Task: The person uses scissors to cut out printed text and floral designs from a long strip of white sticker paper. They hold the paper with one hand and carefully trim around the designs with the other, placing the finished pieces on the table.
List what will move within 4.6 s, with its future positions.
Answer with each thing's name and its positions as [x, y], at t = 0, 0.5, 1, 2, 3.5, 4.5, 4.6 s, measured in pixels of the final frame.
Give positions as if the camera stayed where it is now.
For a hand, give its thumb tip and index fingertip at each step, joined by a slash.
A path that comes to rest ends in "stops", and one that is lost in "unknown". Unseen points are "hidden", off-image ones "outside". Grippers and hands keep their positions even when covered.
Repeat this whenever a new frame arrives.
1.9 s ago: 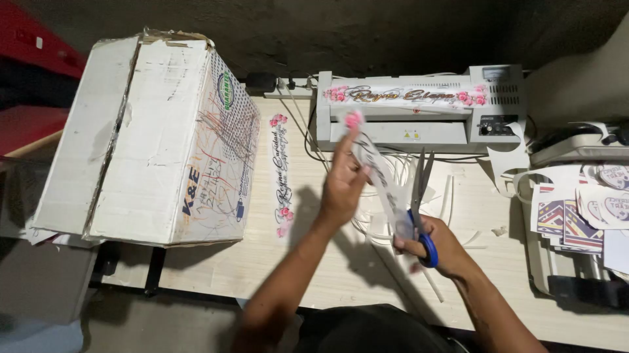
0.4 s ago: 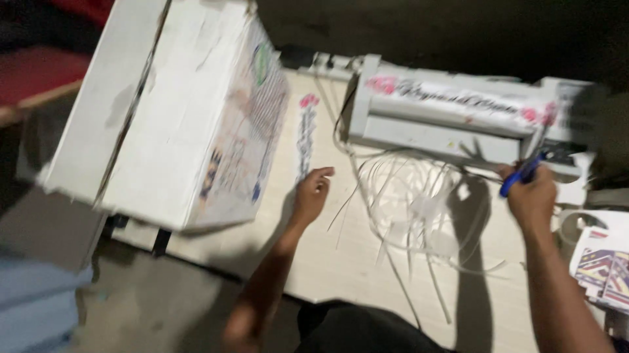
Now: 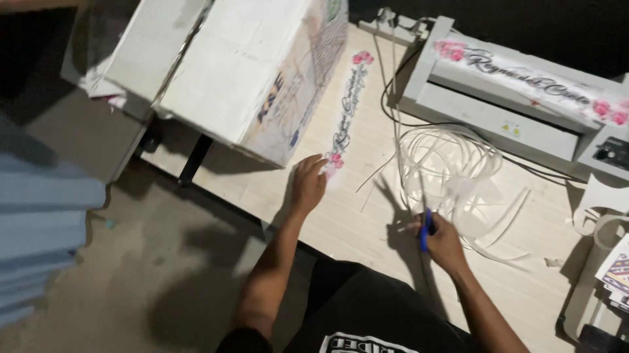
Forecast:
blue-handled scissors: [426, 216] [407, 222] [410, 191] [515, 203] [452, 224] [468, 217] [446, 223]
Reyna Caridad sticker strip: [348, 113] [348, 113] [360, 131] [408, 168] [422, 164] [447, 152] [444, 130]
left hand: [324, 175]/[325, 160] [333, 172]/[331, 155] [375, 181]/[374, 161] [435, 177]/[437, 149] [474, 181]/[479, 152] [454, 175]/[456, 149] [453, 156]/[456, 126]
right hand: [415, 225]/[417, 221] [394, 234]/[399, 226] [385, 198]/[389, 191] [480, 208]/[480, 199] [427, 235]/[427, 240] [442, 223]/[441, 219] [420, 238]/[422, 232]

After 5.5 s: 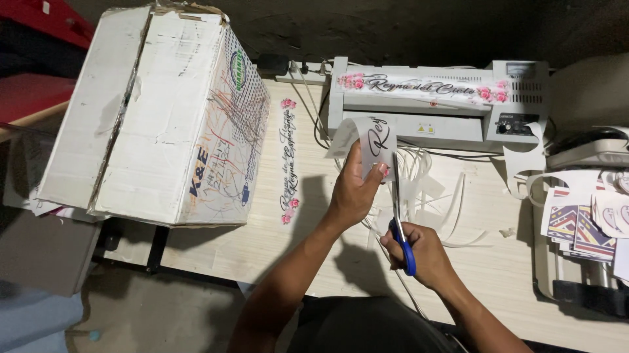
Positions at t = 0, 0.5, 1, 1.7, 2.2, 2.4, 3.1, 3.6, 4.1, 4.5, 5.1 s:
blue-handled scissors: [399, 222] [401, 213] [401, 221] [406, 219] [410, 214] [405, 219] [411, 219] [412, 219] [410, 225] [414, 225] [411, 220]
Reyna Caridad sticker strip: [371, 140] [382, 148] [383, 150] [385, 159] [394, 164] [385, 168] [394, 178] [398, 181] [395, 175] [398, 175] [397, 186]
left hand: [383, 164]/[377, 133] [388, 178]/[382, 146] [380, 174]/[381, 130] [383, 190]/[386, 144] [386, 195]/[387, 152] [383, 168]/[390, 131] [391, 189]/[398, 143] [394, 203]/[402, 161] [386, 169]/[395, 125] [388, 177]/[399, 131] [387, 178]/[394, 139]
right hand: [382, 239]/[385, 246] [383, 231]/[385, 237] [382, 239]/[386, 244] [385, 232]/[387, 237] [390, 229]/[388, 229] [387, 236]/[385, 235] [391, 234]/[384, 222] [393, 227]/[387, 220] [394, 232]/[388, 228] [395, 230]/[389, 220] [392, 230]/[387, 221]

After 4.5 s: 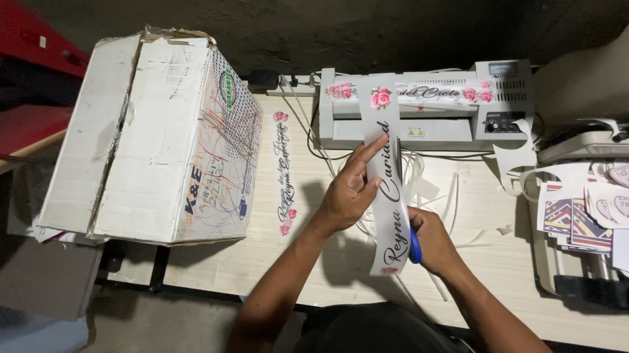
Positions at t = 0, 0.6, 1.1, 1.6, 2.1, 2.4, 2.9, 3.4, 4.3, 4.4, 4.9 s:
blue-handled scissors: [411, 227] [408, 223] [409, 229] [412, 224] [413, 208] [416, 201] [466, 174] [443, 180] [397, 219] [399, 219] [401, 215]
Reyna Caridad sticker strip: [388, 179] [389, 191] [385, 195] [392, 203] [395, 208] [391, 208] [399, 190] [364, 189] [351, 174] stops
left hand: [379, 183]/[386, 137] [379, 183]/[382, 145] [375, 176]/[376, 131] [381, 185]/[383, 141] [387, 198]/[391, 152] [380, 194]/[389, 153] [393, 228]/[394, 230] [400, 195]/[397, 170] [382, 171]/[378, 148] [384, 171]/[379, 147] [389, 174]/[386, 151]
right hand: [392, 233]/[386, 224] [389, 234]/[383, 225] [390, 240]/[383, 232] [390, 233]/[382, 218] [394, 220]/[386, 207] [400, 218]/[399, 212] [429, 190]/[428, 190] [412, 200]/[413, 199] [380, 241]/[384, 242] [382, 240]/[384, 241] [382, 235]/[386, 241]

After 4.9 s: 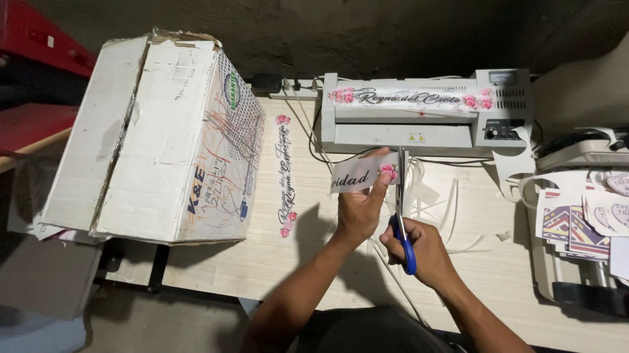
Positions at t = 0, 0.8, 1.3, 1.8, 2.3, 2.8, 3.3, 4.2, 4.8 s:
blue-handled scissors: [400, 218] [424, 197] [392, 227] [393, 225] [397, 220] [395, 226] [399, 222] [400, 222] [406, 222]
Reyna Caridad sticker strip: [356, 176] [381, 166] [364, 149] [366, 150] [378, 155] [379, 157] [381, 157] [384, 165] [390, 179]
left hand: [388, 176]/[386, 153] [383, 183]/[384, 162] [375, 170]/[375, 150] [377, 171]/[377, 148] [384, 181]/[383, 152] [377, 176]/[380, 140] [382, 189]/[384, 150] [382, 176]/[386, 141] [388, 192]/[391, 151]
right hand: [382, 237]/[386, 243] [401, 211]/[401, 210] [376, 247]/[379, 248] [377, 244]/[382, 251] [380, 236]/[383, 242] [379, 244]/[383, 251] [382, 238]/[384, 243] [384, 239]/[386, 244] [389, 239]/[383, 228]

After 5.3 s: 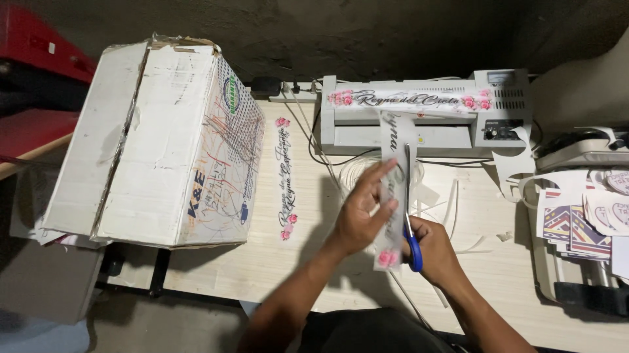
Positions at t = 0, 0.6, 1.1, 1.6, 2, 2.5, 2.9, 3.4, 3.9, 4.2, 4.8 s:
blue-handled scissors: [410, 222] [410, 233] [412, 233] [413, 239] [413, 244] [413, 238] [413, 228] [411, 228] [415, 218] [419, 211] [460, 202]
Reyna Caridad sticker strip: [396, 181] [391, 176] [392, 185] [391, 190] [389, 195] [392, 198] [394, 199] [394, 205] [399, 212] [394, 206] [384, 172]
left hand: [394, 204]/[393, 163] [385, 184]/[390, 143] [387, 191]/[389, 146] [384, 177]/[387, 137] [381, 179]/[378, 136] [385, 189]/[384, 147] [389, 200]/[389, 158] [383, 187]/[387, 147] [391, 201]/[398, 163] [389, 198]/[394, 160] [353, 163]/[339, 128]
right hand: [391, 237]/[388, 231] [391, 246]/[384, 236] [393, 246]/[387, 239] [391, 250]/[385, 240] [390, 250]/[387, 249] [393, 242]/[388, 238] [398, 234]/[388, 225] [395, 244]/[387, 230] [395, 233]/[391, 221] [400, 227]/[396, 221] [436, 220]/[437, 221]

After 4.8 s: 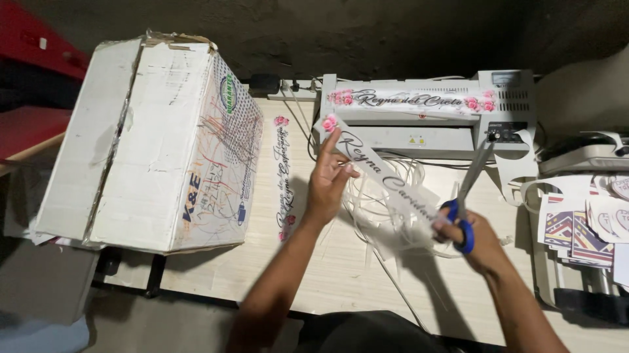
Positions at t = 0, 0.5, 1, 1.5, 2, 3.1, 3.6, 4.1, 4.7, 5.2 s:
blue-handled scissors: [460, 204] [495, 111] [501, 95] [441, 192] [385, 237] [377, 211] [419, 200] [389, 236] [394, 231] [403, 231]
Reyna Caridad sticker strip: [383, 176] [406, 110] [407, 103] [404, 98] stops
Reyna Esperanza sticker strip: [285, 176] [285, 176] [285, 176] [285, 176] [285, 176] [338, 200] [349, 210] [339, 179] [351, 181] [360, 187]
left hand: [352, 166]/[337, 130] [350, 122]/[347, 105] [335, 130]/[331, 114] [269, 212]/[269, 201] [298, 233]/[288, 215] [340, 240]/[352, 228] [369, 217]/[365, 194] [363, 182]/[349, 156] [376, 185]/[363, 159] [387, 193]/[379, 166]
right hand: [436, 223]/[436, 223] [471, 117]/[476, 118] [477, 106]/[490, 109] [428, 199]/[430, 196] [377, 248]/[379, 243] [361, 232]/[361, 229] [399, 215]/[404, 209] [373, 261]/[376, 253] [380, 250]/[383, 254] [387, 249]/[389, 254]

